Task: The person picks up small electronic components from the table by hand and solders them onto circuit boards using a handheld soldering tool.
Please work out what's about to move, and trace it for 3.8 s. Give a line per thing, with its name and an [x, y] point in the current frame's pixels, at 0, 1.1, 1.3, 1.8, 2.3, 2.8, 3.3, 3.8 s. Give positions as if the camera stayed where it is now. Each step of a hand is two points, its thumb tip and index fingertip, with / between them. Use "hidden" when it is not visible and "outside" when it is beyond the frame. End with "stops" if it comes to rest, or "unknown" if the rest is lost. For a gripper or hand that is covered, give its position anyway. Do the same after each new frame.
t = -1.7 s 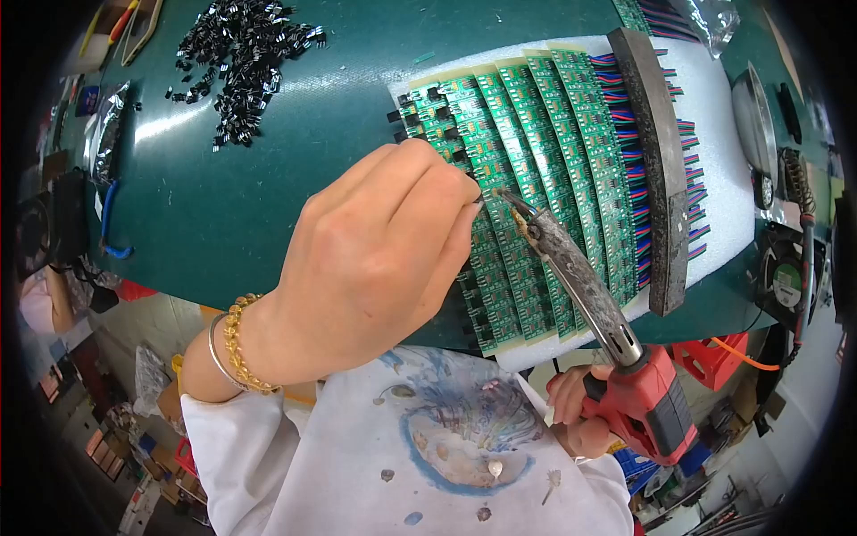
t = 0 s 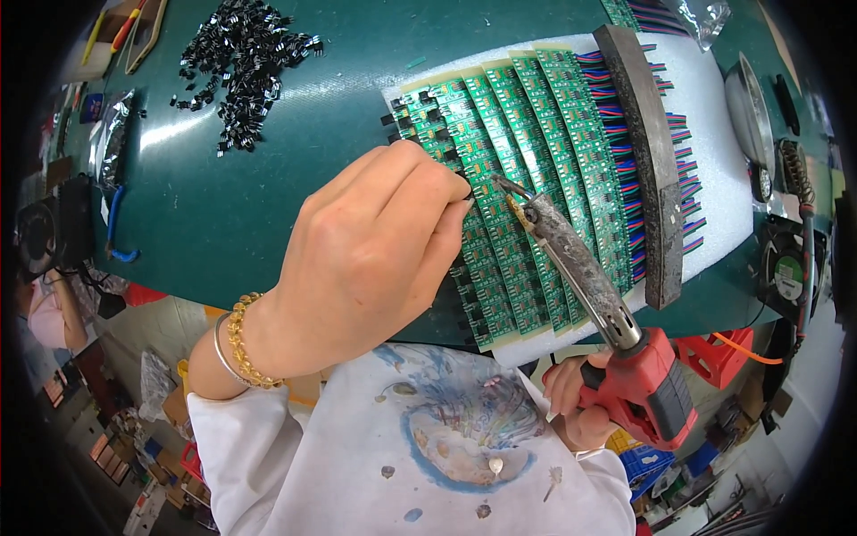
red soldering gun: [629, 348] [657, 323] [658, 323] [662, 318] [667, 306] [666, 265] [647, 257] [687, 341]
small black electronic component: hidden [258, 143] [264, 134] [265, 112] [401, 257] [538, 375] [530, 369] [483, 218]
right hand: [558, 411]/[556, 407] [616, 418]/[614, 316] [613, 418]/[611, 320] [618, 412]/[616, 316] [591, 393]/[617, 309] [531, 365]/[597, 300] [528, 360]/[564, 326] [554, 382]/[556, 372]

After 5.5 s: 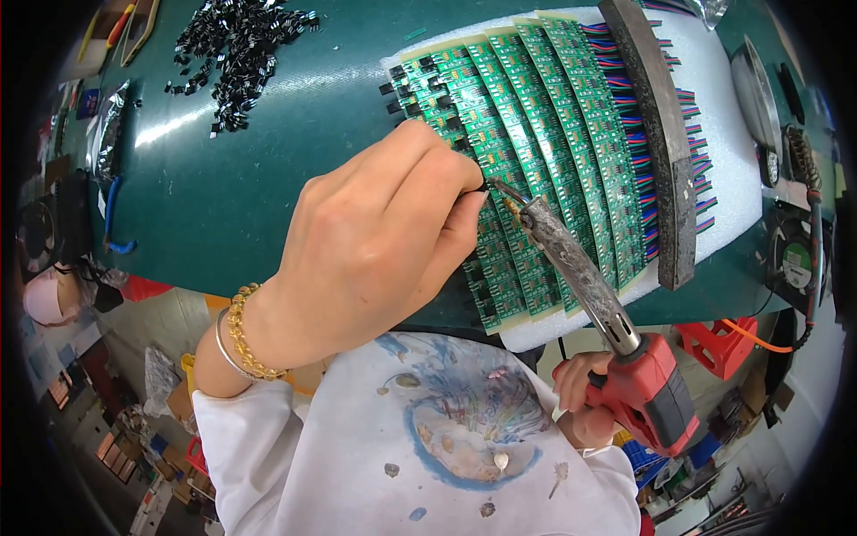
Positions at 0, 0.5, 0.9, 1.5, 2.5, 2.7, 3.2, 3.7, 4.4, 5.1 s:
red soldering gun: [629, 354] [634, 357] [634, 357] [652, 363] [804, 209] [813, 266] [787, 274] [703, 261] [683, 245] [642, 363]
small black electronic component: hidden hidden hidden hidden hidden hidden [234, 118] [517, 344] [535, 318] [487, 205]
right hand: [571, 407]/[572, 398] [574, 417]/[575, 403] [576, 413]/[575, 405] [569, 409]/[570, 406] [778, 240]/[759, 241] [790, 298]/[770, 304] [738, 349]/[764, 296] [576, 348]/[645, 283] [558, 338]/[565, 330] [572, 434]/[579, 411]

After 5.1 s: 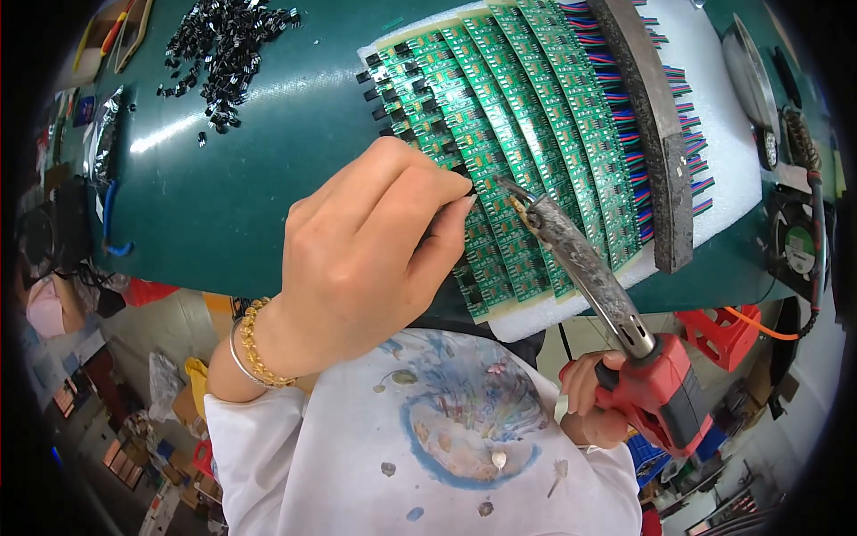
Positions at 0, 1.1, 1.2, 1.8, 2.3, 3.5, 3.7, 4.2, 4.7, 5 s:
red soldering gun: [644, 355] [652, 365] [643, 358] [644, 359] [645, 358] [679, 303] [671, 303] [674, 301] [654, 234] [649, 227]
small black electronic component: [202, 138] [202, 138] [202, 138] [202, 138] [202, 138] [202, 138] [210, 127] [208, 128] [559, 384] [561, 399]
left hand: [440, 196]/[453, 182] [445, 197]/[459, 186] [446, 198]/[460, 187] [443, 196]/[456, 187] [441, 194]/[454, 186] [203, 146]/[194, 131] [211, 137]/[205, 122] [211, 132]/[205, 123] [526, 381]/[542, 379] [504, 390]/[550, 385]
right hand: [573, 430]/[580, 405] [577, 422]/[580, 407] [575, 423]/[583, 408] [576, 426]/[578, 411] [574, 433]/[583, 382] [640, 406]/[631, 304] [630, 408]/[627, 301] [632, 404]/[628, 299] [556, 380]/[590, 267] [551, 398]/[584, 267]

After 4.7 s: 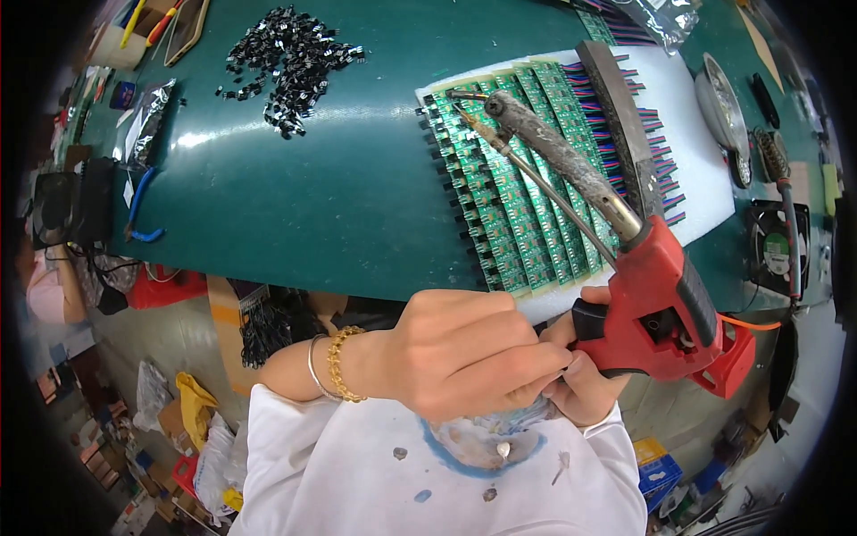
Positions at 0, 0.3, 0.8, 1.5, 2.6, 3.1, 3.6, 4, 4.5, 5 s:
red soldering gun: [637, 239] [633, 233] [647, 242] [678, 324] [630, 384] [637, 376] [643, 376] [641, 377] [647, 375] [652, 346]
small black electronic component: [568, 362] [570, 374] [551, 365] [506, 218] [506, 220] [511, 219] [503, 219] stops
left hand: [540, 358]/[555, 348] [522, 368]/[562, 353] [491, 379]/[535, 349] [483, 224]/[492, 211] [477, 225]/[495, 214] [478, 226]/[496, 214] [476, 225]/[494, 214] [477, 225]/[494, 213] [480, 227]/[494, 215] [478, 225]/[485, 216]
right hand: [565, 357]/[588, 272] [562, 370]/[584, 273] [550, 364]/[594, 276] [600, 372]/[615, 317] [568, 442]/[579, 419] [576, 440]/[584, 420] [586, 430]/[587, 416] [578, 437]/[588, 417] [586, 424]/[590, 407] [594, 424]/[597, 378]

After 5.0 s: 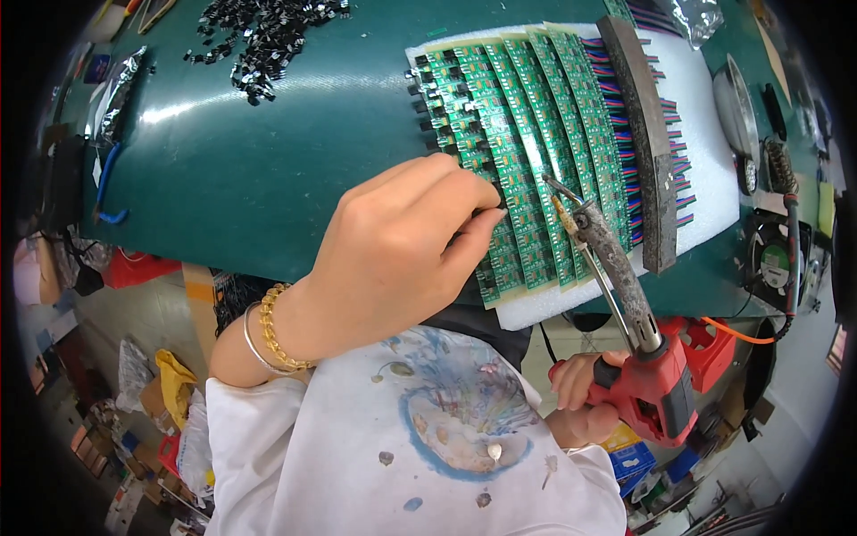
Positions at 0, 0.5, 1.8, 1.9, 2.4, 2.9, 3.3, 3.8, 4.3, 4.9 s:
red soldering gun: [649, 351] [670, 324] [682, 267] [686, 270] [693, 331] [626, 385] [618, 392] [624, 384] [631, 387] [667, 362]
small black electronic component: hidden [275, 96] [553, 365] [552, 363] [510, 227] [511, 229] [512, 228] [513, 226] [514, 229] hidden
left hand: [474, 211]/[483, 203] [266, 107]/[257, 97] [514, 378]/[550, 360] [514, 376]/[546, 359] [485, 234]/[497, 225] [479, 229]/[499, 220] [479, 226]/[502, 218] [478, 229]/[502, 218] [481, 230]/[506, 219] [496, 230]/[505, 222]
right hand: [586, 429]/[590, 379] [628, 405]/[625, 321] [553, 359]/[612, 293] [551, 358]/[614, 295] [607, 402]/[633, 339] [561, 427]/[562, 420] [563, 441]/[564, 424] [561, 437]/[567, 426] [578, 428]/[579, 418] [582, 412]/[574, 408]

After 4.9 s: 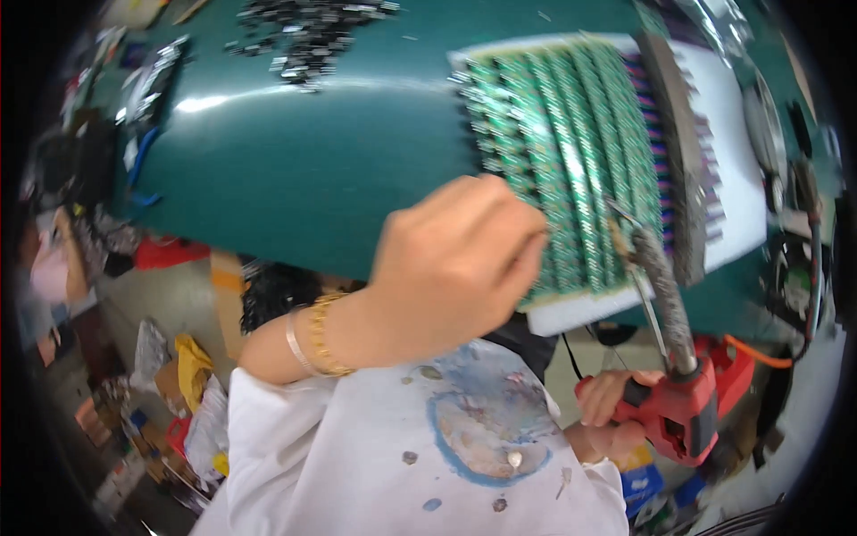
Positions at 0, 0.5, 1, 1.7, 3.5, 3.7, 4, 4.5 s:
red soldering gun: [684, 375] [698, 339] [696, 319] [679, 284] [642, 405] [648, 402] [664, 392] [679, 363]
small black electronic component: hidden [318, 97] [418, 175] [570, 371] [544, 251] [540, 250] [541, 252] hidden
left hand: [524, 237]/[533, 228] [314, 105]/[301, 98] [388, 182]/[391, 178] [513, 384]/[561, 357] [509, 250]/[532, 240] [509, 249]/[532, 241] [512, 252]/[534, 243] [325, 152]/[320, 133]
right hand: [597, 422]/[590, 417] [651, 421]/[649, 339] [627, 378]/[632, 314] [557, 368]/[583, 328] [579, 445]/[585, 438] [581, 443]/[585, 436] [612, 449]/[603, 400] [635, 437]/[640, 356]

